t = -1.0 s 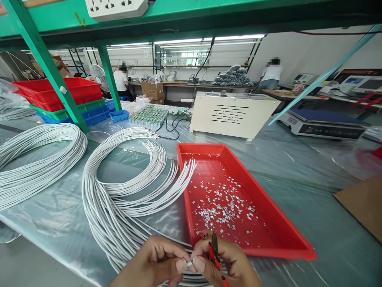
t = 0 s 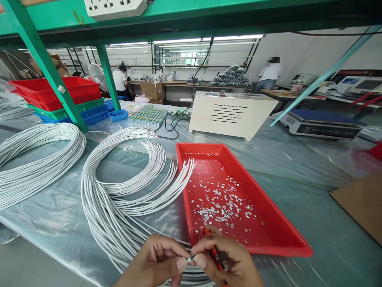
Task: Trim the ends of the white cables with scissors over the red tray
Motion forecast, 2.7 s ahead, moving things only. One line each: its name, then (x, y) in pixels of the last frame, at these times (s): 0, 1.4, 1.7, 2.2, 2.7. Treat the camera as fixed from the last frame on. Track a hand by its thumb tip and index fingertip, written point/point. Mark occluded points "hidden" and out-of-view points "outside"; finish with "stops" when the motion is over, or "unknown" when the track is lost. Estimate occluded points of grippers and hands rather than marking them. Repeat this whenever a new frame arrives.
orange-handled scissors: (214, 254) (202, 253) (202, 255) stops
white cable: (189, 260) (172, 249) (172, 251) (175, 256) (176, 257)
left hand: (189, 259)/(195, 268) (176, 250)/(176, 244) (175, 255)/(177, 250) (179, 257)/(183, 250) (180, 261)/(186, 253)
right hand: (192, 256)/(191, 259) (198, 247)/(196, 251) (196, 248)/(207, 260) (200, 248)/(209, 266) (200, 248)/(209, 265)

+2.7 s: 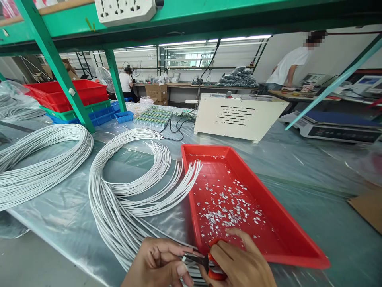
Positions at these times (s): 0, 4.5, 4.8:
orange-handled scissors: (208, 262) (344, 234) (289, 204)
left hand: (188, 264)/(193, 256) (178, 229)/(185, 215) (178, 187)/(185, 182)
right hand: (208, 252)/(217, 270) (328, 216)/(326, 224) (288, 201)/(283, 207)

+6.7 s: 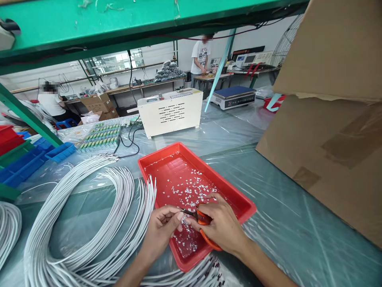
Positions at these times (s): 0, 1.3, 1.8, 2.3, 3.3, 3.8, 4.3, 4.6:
orange-handled scissors: (200, 218) (205, 222) (206, 225) (204, 220) (205, 217) (206, 220) (199, 219) (198, 220)
white cable: (180, 213) (179, 212) (184, 217) (184, 216) (187, 216) (177, 207) (177, 209) (178, 212)
left hand: (185, 213)/(187, 221) (179, 213)/(183, 214) (180, 221)/(185, 221) (179, 222)/(186, 221) (184, 224)/(191, 221) (176, 208)/(182, 209) (179, 208)/(183, 215) (181, 211)/(184, 220)
right hand: (189, 216)/(210, 225) (190, 216)/(206, 226) (184, 223)/(184, 217) (185, 218)/(185, 219) (189, 216)/(194, 219) (191, 210)/(201, 218) (189, 215)/(209, 227) (190, 216)/(209, 227)

